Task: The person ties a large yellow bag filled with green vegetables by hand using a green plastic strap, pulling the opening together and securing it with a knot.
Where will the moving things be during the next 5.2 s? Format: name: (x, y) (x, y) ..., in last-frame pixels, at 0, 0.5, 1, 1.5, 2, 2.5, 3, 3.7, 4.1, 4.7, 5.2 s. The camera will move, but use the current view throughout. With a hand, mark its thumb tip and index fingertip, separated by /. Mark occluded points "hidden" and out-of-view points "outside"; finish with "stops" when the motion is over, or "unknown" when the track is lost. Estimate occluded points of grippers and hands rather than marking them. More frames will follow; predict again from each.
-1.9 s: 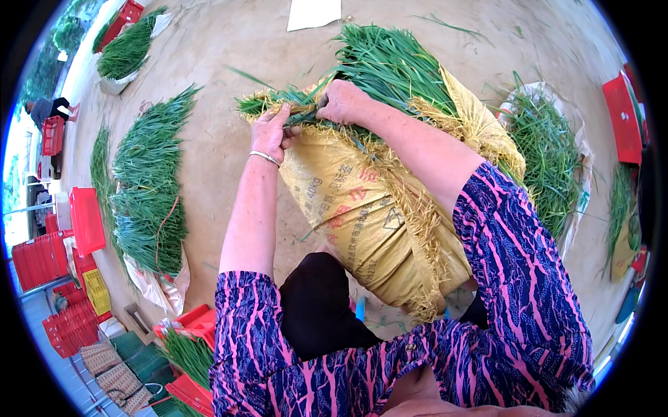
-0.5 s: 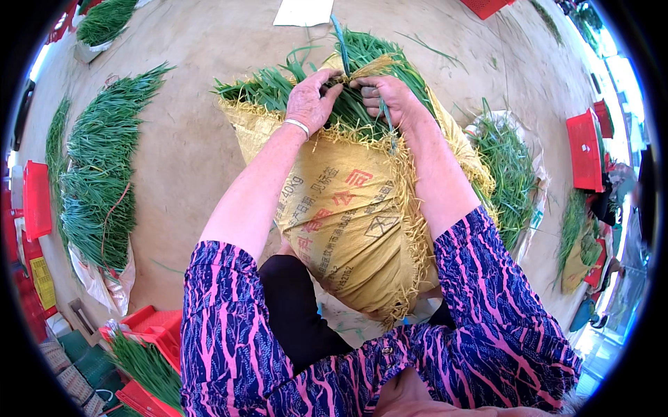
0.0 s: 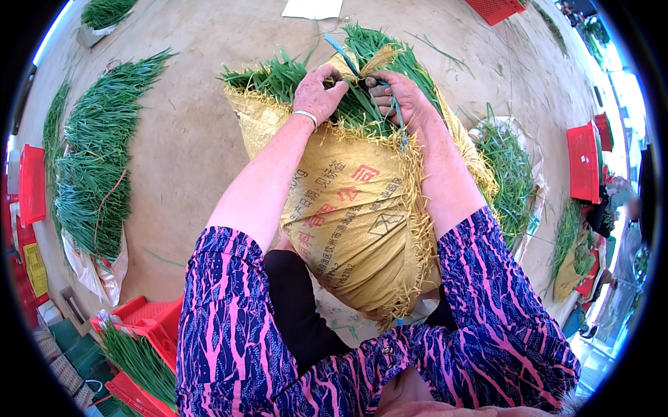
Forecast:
yellow woven sack of green vegetables: (360, 179) (360, 179) (361, 180) (358, 180) (361, 182) (380, 186) stops
green plastic strap: (378, 85) (359, 84) (355, 84) (353, 86) (360, 100) (385, 104) (387, 116) (389, 122) (390, 125) (388, 122) (384, 123)
left hand: (339, 82)/(334, 78) (349, 79)/(344, 71) (342, 82)/(339, 80) (342, 84)/(337, 85) (329, 72)/(323, 59) (409, 142)/(406, 141) (404, 139)/(402, 139) (403, 142)/(397, 138) (403, 147)/(398, 138) (403, 143)/(397, 135) (397, 146)/(394, 140)
right hand: (370, 73)/(372, 82) (365, 84)/(368, 81) (362, 81)/(363, 79) (361, 83)/(360, 82) (350, 95)/(354, 90) (393, 109)/(393, 105) (417, 130)/(411, 123) (417, 129)/(416, 126) (415, 145)/(417, 136) (415, 136)/(416, 130) (405, 138)/(403, 134)

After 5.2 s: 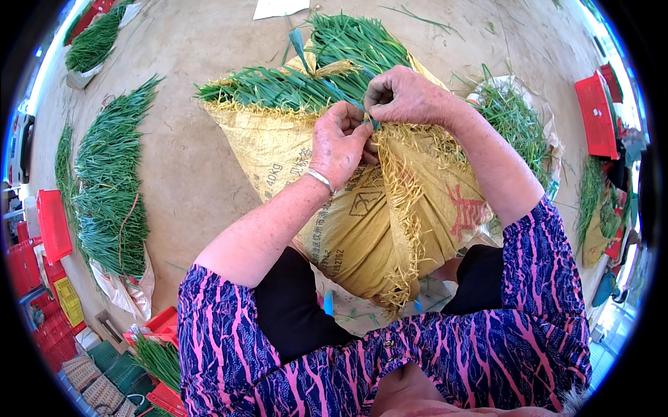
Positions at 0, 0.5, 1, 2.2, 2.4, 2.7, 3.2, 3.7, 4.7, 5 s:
green plastic strap: (353, 103) (351, 103) (345, 104) (337, 109) (335, 109) (343, 99) (354, 97) stops
left hand: (372, 125)/(367, 119) (365, 129)/(361, 123) (358, 121)/(353, 119) (346, 131)/(345, 128) (343, 131)/(343, 124) (356, 121)/(350, 110) (369, 123)/(363, 113) (362, 121)/(361, 112) (369, 120)/(362, 113) (369, 125)/(362, 117)
right hand: (376, 114)/(377, 111) (374, 119)/(376, 117) (366, 121)/(373, 118) (354, 134)/(361, 124) (354, 132)/(359, 123) (360, 115)/(369, 110) (368, 112)/(378, 107) (371, 113)/(369, 101) (374, 107)/(375, 88) (373, 114)/(376, 97)

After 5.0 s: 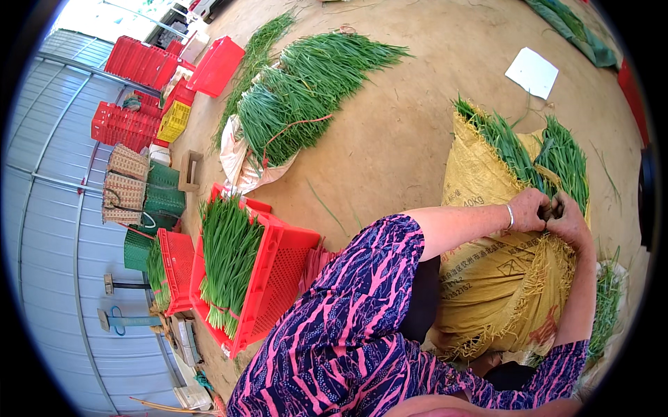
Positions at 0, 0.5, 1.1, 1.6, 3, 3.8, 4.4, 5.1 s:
yellow woven sack of green vegetables: (511, 244) (511, 246) (508, 245) (508, 245) (511, 240) (524, 249) stops
green plastic strap: (549, 198) (549, 201) (550, 202) (550, 200) (555, 195) (544, 206) stops
left hand: (541, 226)/(540, 217) (541, 225)/(545, 218) (545, 222)/(546, 217) (542, 223)/(543, 216) (549, 215)/(554, 207) (537, 204)/(539, 200) (538, 215)/(538, 211) (536, 217)/(535, 210)
right hand: (549, 221)/(558, 211) (550, 221)/(557, 212) (555, 220)/(559, 210) (552, 222)/(558, 212) (559, 215)/(563, 204) (552, 215)/(560, 208) (547, 214)/(555, 209) (549, 222)/(547, 222)

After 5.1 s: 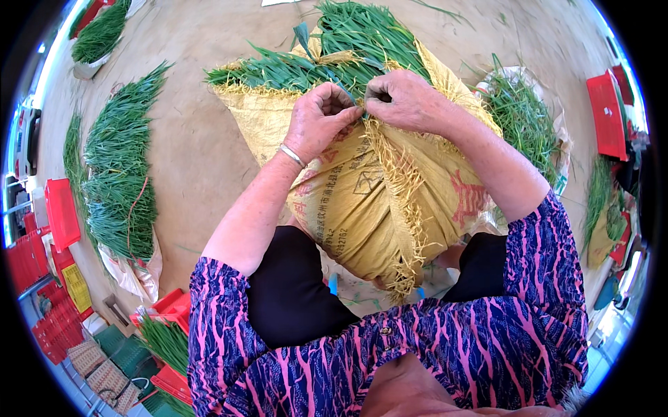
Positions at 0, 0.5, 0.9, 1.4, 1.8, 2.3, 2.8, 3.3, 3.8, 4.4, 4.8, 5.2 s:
green plastic strap: (355, 99) (349, 107) (341, 102) (341, 104) (342, 102) (342, 98) (341, 96) (340, 97) (341, 98) (338, 96) stops
left hand: (355, 109)/(349, 105) (345, 112)/(338, 101) (344, 114)/(335, 102) (343, 115)/(329, 103) (345, 112)/(338, 102) (341, 114)/(340, 105) (340, 114)/(339, 106) (341, 122)/(339, 113) (339, 120)/(337, 111) (340, 120)/(334, 113) (341, 122)/(338, 112) (341, 120)/(338, 109)
right hand: (371, 104)/(373, 103) (364, 116)/(367, 106) (366, 99)/(369, 94) (357, 110)/(363, 105) (356, 109)/(360, 103) (354, 109)/(359, 106) (357, 111)/(363, 107) (355, 116)/(359, 108) stops

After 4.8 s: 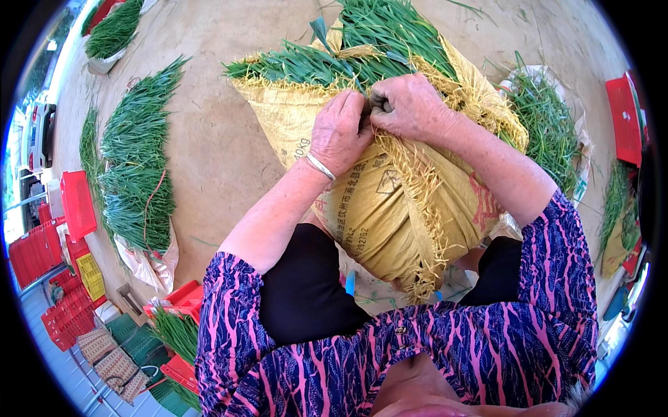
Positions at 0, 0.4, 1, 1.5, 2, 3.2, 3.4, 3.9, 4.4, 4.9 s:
green plastic strap: (363, 91) (362, 88) (377, 86) (381, 88) (379, 92) (373, 89) (374, 88) (375, 89) (382, 90) (380, 87)
left hand: (365, 118)/(363, 107) (365, 116)/(363, 105) (376, 110)/(374, 95) (367, 101)/(362, 95) (376, 101)/(372, 95) (373, 105)/(368, 97) (376, 104)/(372, 93) (376, 108)/(373, 96) (381, 102)/(376, 96) (377, 102)/(374, 95)
right hand: (378, 109)/(385, 103) (377, 111)/(384, 102) (379, 104)/(390, 98) (397, 89)/(403, 88) (389, 96)/(392, 92) (386, 98)/(387, 92) (383, 95)/(389, 93) (381, 106)/(394, 99) (391, 93)/(400, 89) (390, 99)/(393, 94)

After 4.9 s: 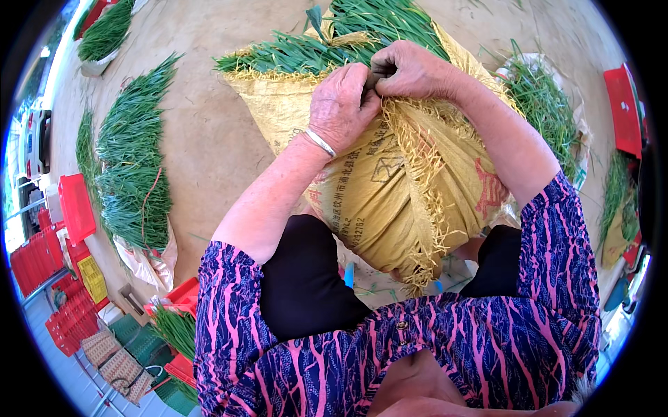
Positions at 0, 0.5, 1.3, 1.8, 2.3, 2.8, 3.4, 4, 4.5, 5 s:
yellow woven sack of green vegetables: (387, 140) (385, 140) (385, 142) (387, 142) (390, 142) (399, 147) (393, 135) (417, 151) (418, 146) (421, 145)
green plastic strap: (372, 75) (368, 76) (371, 76) (377, 86) (373, 82) outside stops
left hand: (369, 91)/(365, 83) (367, 92)/(363, 85) (365, 93)/(363, 84) (370, 93)/(374, 80) (370, 96)/(366, 90) (367, 105)/(368, 96) (371, 121)/(382, 107) (438, 85)/(424, 65) (426, 91)/(426, 69) (438, 86)/(435, 71)
right hand: (382, 87)/(385, 82) (380, 84)/(382, 81) (391, 73)/(388, 78) (393, 84)/(389, 82) (390, 96)/(394, 85) (457, 148)/(443, 127) (523, 219)/(529, 212) (469, 99)/(468, 91) (455, 116)/(452, 92) (447, 113)/(452, 99)

